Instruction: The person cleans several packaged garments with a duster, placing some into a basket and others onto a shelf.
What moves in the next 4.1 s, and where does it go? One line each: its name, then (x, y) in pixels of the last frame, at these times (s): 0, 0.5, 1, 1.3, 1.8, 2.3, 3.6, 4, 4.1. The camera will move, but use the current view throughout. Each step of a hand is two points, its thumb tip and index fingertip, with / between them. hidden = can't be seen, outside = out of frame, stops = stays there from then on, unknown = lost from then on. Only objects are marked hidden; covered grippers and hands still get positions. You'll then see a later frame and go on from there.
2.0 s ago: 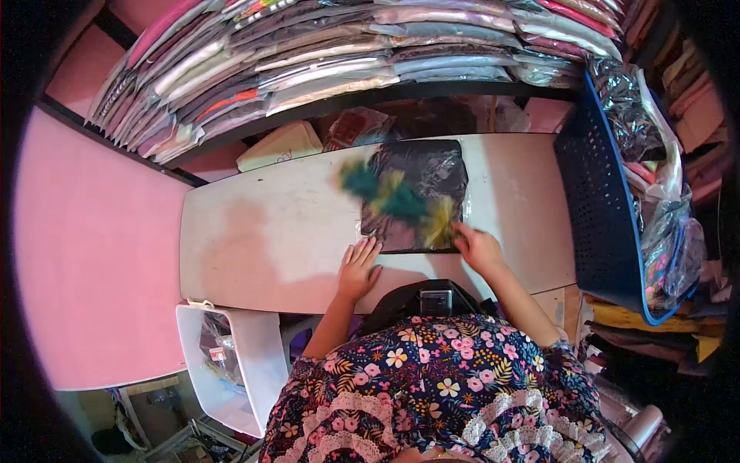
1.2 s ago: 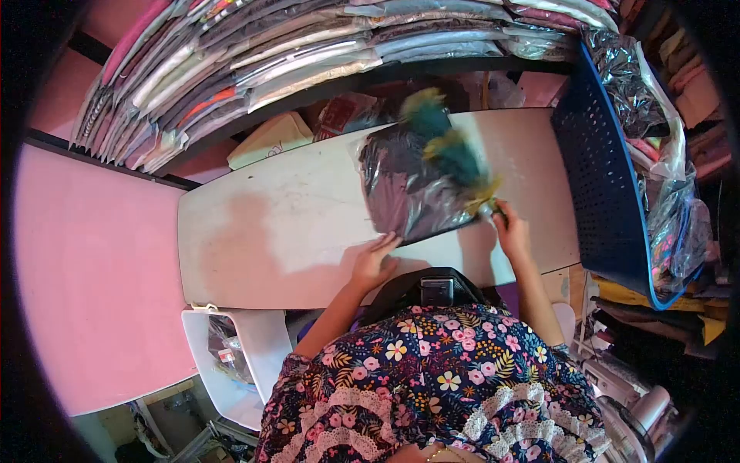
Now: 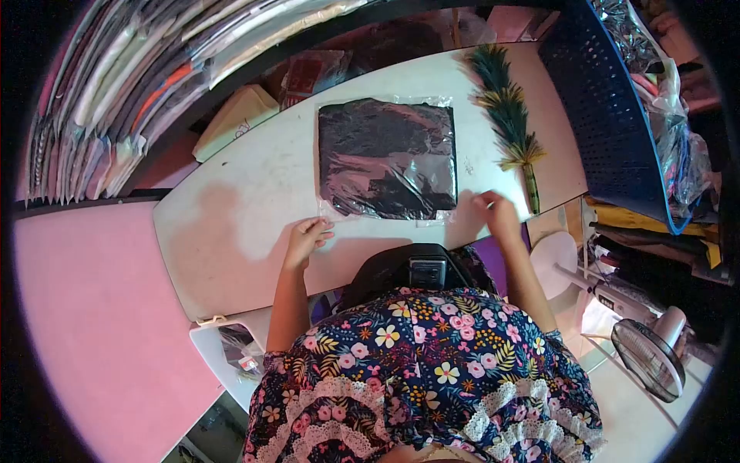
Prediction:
green and yellow feather duster: (509, 122) (509, 122) (509, 122) (509, 122) (509, 122) (509, 122) (509, 122) (509, 122) (489, 120)
black patterned garment in clear bag: (386, 159) (395, 156) (387, 160) (385, 161) (391, 172) (399, 174) (359, 142) (352, 139) (351, 139)
left hand: (324, 222)/(327, 222) (353, 221)/(350, 217) (352, 236)/(346, 234) (375, 181)/(351, 147) (382, 154)/(360, 124) (319, 154)/(302, 147) (332, 222)/(324, 223) (328, 226)/(323, 218) (327, 226)/(322, 220)
right hand: (477, 201)/(484, 196) (468, 197)/(477, 197) (454, 184)/(455, 159) (414, 168)/(414, 134) (389, 147)/(388, 114) (443, 100)/(448, 79) (428, 195)/(421, 167) (478, 158)/(481, 135) (510, 160)/(528, 138)

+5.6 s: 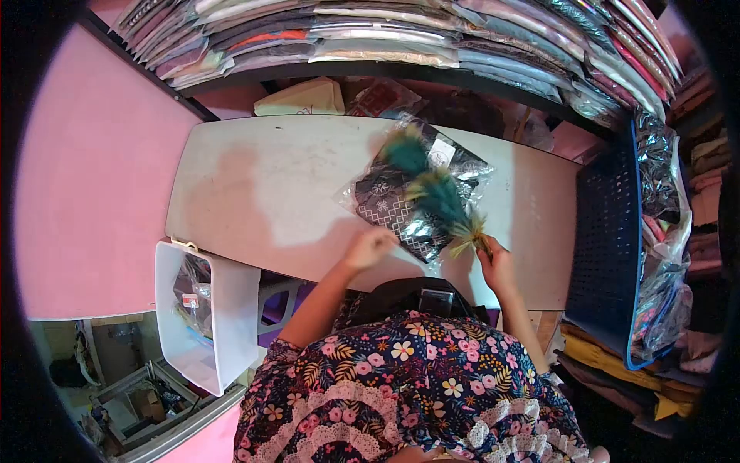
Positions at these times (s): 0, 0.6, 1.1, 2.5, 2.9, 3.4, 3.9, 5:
green and yellow feather duster: (439, 194) (399, 229) (523, 190) stops
black patterned garment in clear bag: (414, 191) (414, 185) (406, 194) (374, 153) (383, 188) (379, 193) (381, 180) hidden
left hand: (391, 246)/(393, 243) (334, 215)/(335, 218) (339, 229)/(334, 213) (355, 230)/(356, 224) (330, 212)/(316, 201) (339, 221)/(335, 198) (329, 228)/(314, 175) unknown
right hand: (478, 253)/(479, 237) (462, 263)/(459, 246) (505, 242)/(511, 228) (408, 103)/(406, 90) (472, 193)/(467, 193) (412, 196)/(419, 191) (435, 188)/(426, 151) unknown

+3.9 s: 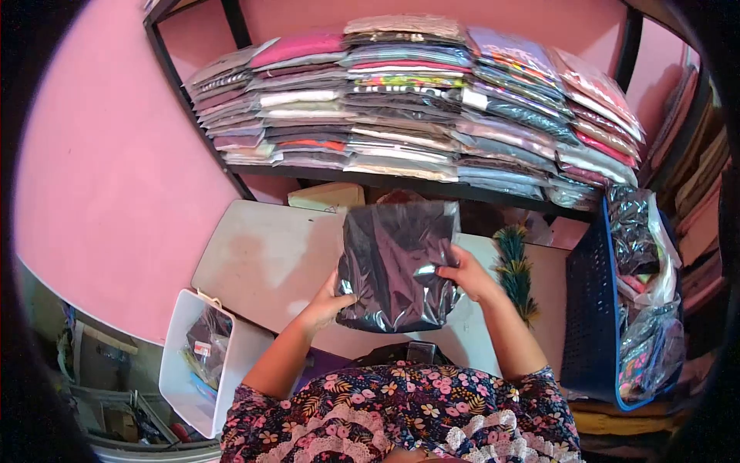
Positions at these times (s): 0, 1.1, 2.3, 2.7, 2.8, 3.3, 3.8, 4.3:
black patterned garment in clear bag: (398, 266) (307, 7) (317, 37) stops
left hand: (357, 298)/(348, 259) (264, 16)/(261, 7) (267, 167)/(274, 157) (358, 304)/(348, 284) (376, 304)/(368, 281) (566, 249)/(576, 245) (588, 251)/(594, 240) (590, 248)/(596, 240)
right hand: (437, 274)/(431, 247) outside (537, 93)/(534, 68) (633, 239)/(632, 232) (614, 255)/(613, 253) (609, 263)/(608, 252) (602, 281)/(604, 278) (622, 269)/(623, 274)

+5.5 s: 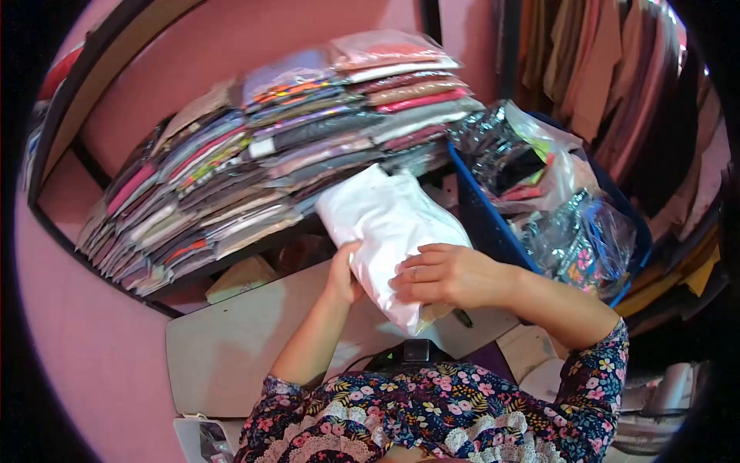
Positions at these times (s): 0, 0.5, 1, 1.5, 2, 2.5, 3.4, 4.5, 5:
green and yellow feather duster: (461, 316) (461, 316) (379, 278) (238, 358) (211, 375) (198, 367) (191, 369) (244, 344) (221, 337)
tan lace-collared garment in white-backed bag: (391, 237) (314, 325) (292, 326) (288, 328) (288, 335) (311, 326) stops
left hand: (352, 238)/(375, 234) (324, 370)/(300, 343) (249, 359)/(250, 353) (249, 378)/(239, 373) (254, 383)/(250, 377) (240, 377)/(228, 367) unknown
right hand: (429, 304)/(406, 296) (439, 314)/(444, 288) (448, 319)/(452, 305) (365, 359)/(362, 348) (335, 370)/(332, 360) (321, 364)/(319, 354) (311, 360)/(306, 350) (362, 350)/(361, 340) (337, 344)/(336, 334)

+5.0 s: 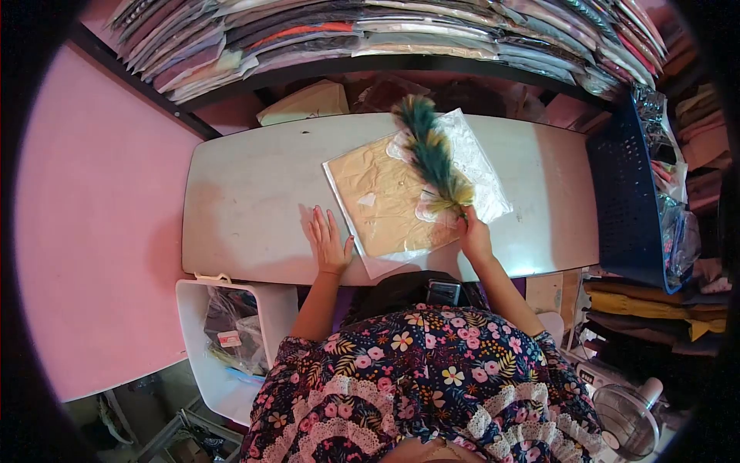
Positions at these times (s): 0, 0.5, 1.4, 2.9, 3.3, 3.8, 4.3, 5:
green and yellow feather duster: (435, 160) (397, 174) (483, 189) (422, 177) (439, 189) (486, 174) (569, 199) (448, 213)
tan lace-collared garment in white-backed bag: (414, 193) (414, 193) (414, 193) (414, 193) (414, 193) (391, 188) (476, 110) (440, 199)
left hand: (353, 236)/(328, 209) (363, 235)/(356, 210) (356, 234)/(352, 209) (357, 234)/(357, 214) (352, 234)/(353, 213) (330, 189)/(323, 183) (405, 129)/(404, 122) (381, 240)/(387, 212)
right hand: (457, 224)/(457, 211) (448, 229)/(445, 215) (498, 260)/(502, 246) (473, 227)/(472, 214) (486, 239)/(488, 227) (513, 239)/(516, 228) (563, 250)/(570, 245) (502, 262)/(504, 249)

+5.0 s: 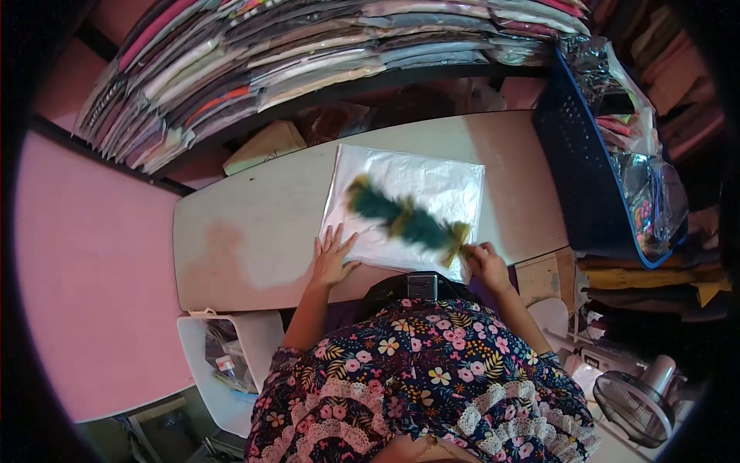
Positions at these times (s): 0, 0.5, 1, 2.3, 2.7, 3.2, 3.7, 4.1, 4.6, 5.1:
green and yellow feather duster: (410, 222) (397, 204) (385, 195) (439, 169) (484, 187) (490, 191) (496, 180) (418, 219) (400, 209) (450, 145)
tan lace-collared garment in white-backed bag: (402, 211) (405, 199) (405, 199) (405, 199) (405, 199) (405, 199) (408, 190) (433, 183) stops
left hand: (354, 260)/(354, 234) (336, 263)/(333, 240) (326, 249)/(309, 226) (355, 255)/(356, 235) (351, 255)/(352, 235) (353, 255)/(350, 234) (376, 255)/(364, 238) (401, 264)/(406, 256) (347, 240)/(342, 220) (379, 247)/(377, 223)
right hand: (472, 257)/(472, 245) (454, 244)/(453, 231) (435, 246)/(430, 232) (465, 227)/(466, 214) (498, 243)/(501, 232) (502, 252)/(506, 240) (502, 240)/(509, 230) (475, 261)/(476, 247) (457, 243)/(455, 231) (474, 197)/(476, 190)

